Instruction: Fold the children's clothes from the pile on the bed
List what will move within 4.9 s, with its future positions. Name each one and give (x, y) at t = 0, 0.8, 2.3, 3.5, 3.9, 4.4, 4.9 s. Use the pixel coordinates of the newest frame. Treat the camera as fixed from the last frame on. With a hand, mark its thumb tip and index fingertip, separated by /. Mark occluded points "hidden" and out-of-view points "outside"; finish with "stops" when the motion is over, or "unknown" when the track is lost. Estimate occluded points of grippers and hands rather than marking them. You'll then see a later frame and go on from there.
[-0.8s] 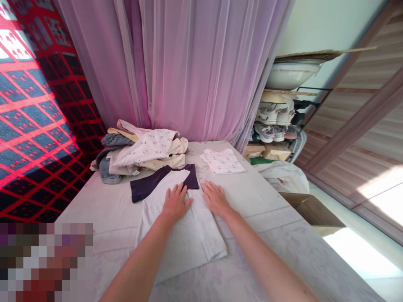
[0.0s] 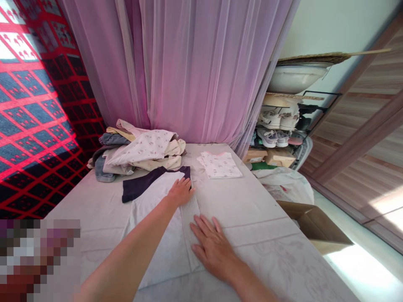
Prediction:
white T-shirt with dark navy sleeves: (164, 216) (164, 215) (161, 215) (163, 221) (161, 222) (174, 218) (178, 216)
left hand: (194, 189)/(193, 182) (192, 194)/(189, 183) (190, 219)/(191, 205) (148, 207)/(155, 200) (136, 227)/(133, 221) (144, 249)/(150, 238) (170, 235)/(171, 228)
right hand: (194, 247)/(189, 226) (192, 248)/(188, 227) (192, 257)/(188, 233) (152, 188)/(159, 179) (156, 189)/(160, 183) (172, 179)/(171, 171) (178, 182)/(180, 173)

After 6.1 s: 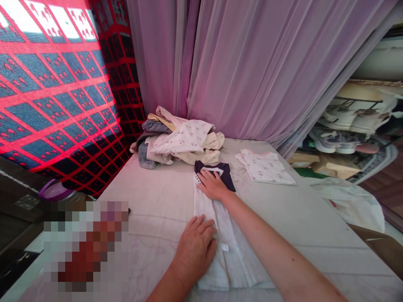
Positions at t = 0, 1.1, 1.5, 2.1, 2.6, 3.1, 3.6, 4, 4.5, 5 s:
left hand: (213, 243)/(218, 235) (211, 237)/(217, 231) (207, 177)/(208, 170) (215, 193)/(215, 182) (213, 228)/(213, 210) (207, 269)/(205, 260) (200, 286)/(200, 274) (192, 289)/(205, 271) (207, 263)/(210, 252) (205, 293)/(211, 259)
right hand: (198, 179)/(197, 170) (216, 174)/(219, 169) (217, 173)/(221, 164) (218, 181)/(215, 173) (242, 209)/(235, 200) (254, 250)/(243, 240) (228, 283)/(221, 284) (247, 287)/(229, 267) (241, 286)/(227, 250) (252, 261)/(237, 252)

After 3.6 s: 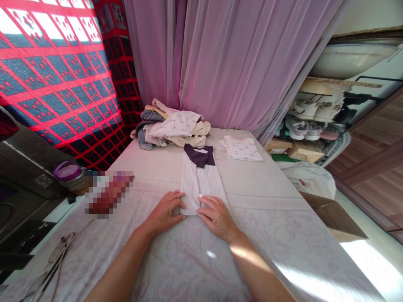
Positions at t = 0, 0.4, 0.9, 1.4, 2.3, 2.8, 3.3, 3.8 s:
left hand: (182, 217)/(183, 211) (177, 219)/(186, 209) (187, 202)/(191, 198) (186, 220)/(191, 203) (188, 205)/(195, 193) (188, 178)/(187, 183) (193, 174)/(188, 179) (195, 160)/(194, 161)
right hand: (200, 213)/(196, 214) (213, 216)/(203, 206) (210, 217)/(203, 197) (219, 204)/(210, 199) (221, 186)/(220, 185) (221, 178)/(219, 176) (217, 171)/(217, 175) (217, 161)/(216, 163)

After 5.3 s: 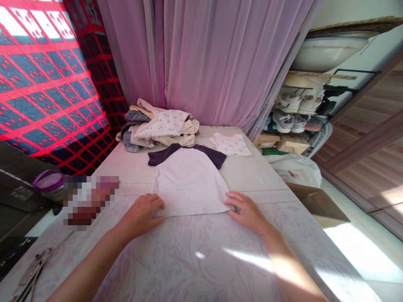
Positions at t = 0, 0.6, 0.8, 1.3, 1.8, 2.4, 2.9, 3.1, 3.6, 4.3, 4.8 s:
white T-shirt with dark navy sleeves: (189, 178) (189, 177) (188, 175) (187, 176) (185, 134) (188, 131) (189, 128) (190, 131) (192, 139) (195, 96) (188, 177)
left hand: (161, 216)/(162, 212) (154, 203)/(157, 203) (146, 202)/(147, 210) (146, 205)/(144, 209) (122, 96)/(122, 103) (101, 52)/(105, 63) unknown
right hand: (231, 210)/(224, 205) (232, 187)/(225, 187) (238, 192)/(227, 195) (234, 189)/(232, 193) (246, 113)/(243, 118) (267, 78)/(266, 88) (267, 86)/(263, 84) (274, 82)/(268, 85) (285, 84)/(278, 89) (271, 70)/(268, 70) (231, 192)/(227, 194)

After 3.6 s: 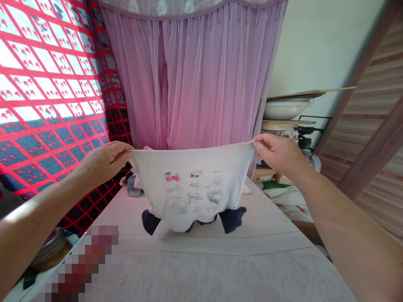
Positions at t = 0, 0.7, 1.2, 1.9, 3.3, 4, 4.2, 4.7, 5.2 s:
white T-shirt with dark navy sleeves: (192, 187) (193, 151) (191, 221) (191, 224) (188, 226) (188, 226) (187, 219) stops
left hand: (131, 152)/(133, 153) (142, 126)/(144, 124) (151, 253)/(153, 258) (155, 255)/(145, 269) (169, 189)/(164, 190) (169, 192)/(169, 190) (179, 227)/(181, 216) (182, 248)/(185, 236) (180, 242)/(181, 226)
right hand: (256, 143)/(252, 145) (245, 131)/(243, 131) (238, 238)/(234, 240) (236, 244)/(241, 257) (202, 183)/(203, 181) (201, 188)/(201, 183) (197, 214)/(194, 209) (200, 237)/(196, 233) (204, 232)/(199, 225)

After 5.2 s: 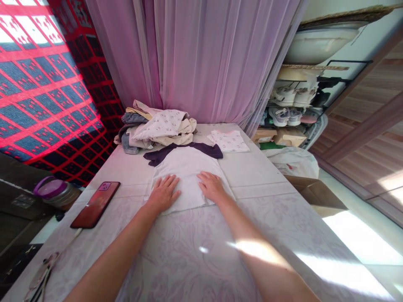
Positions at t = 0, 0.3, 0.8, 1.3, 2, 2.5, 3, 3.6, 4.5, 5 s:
left hand: (178, 191)/(179, 180) (174, 191)/(177, 184) (175, 209)/(174, 209) (171, 210)/(171, 211) (161, 213)/(169, 208) (152, 215)/(158, 215) (189, 220)/(196, 202) (187, 214)/(196, 202) (188, 223)/(196, 200) (189, 224)/(196, 201)
right hand: (200, 183)/(196, 178) (197, 189)/(191, 186) (205, 208)/(201, 206) (202, 197)/(201, 202) (203, 205)/(204, 209) (204, 206)/(202, 210) (187, 170)/(183, 169) (181, 149)/(183, 148) (169, 156)/(168, 153) (159, 158)/(159, 159)

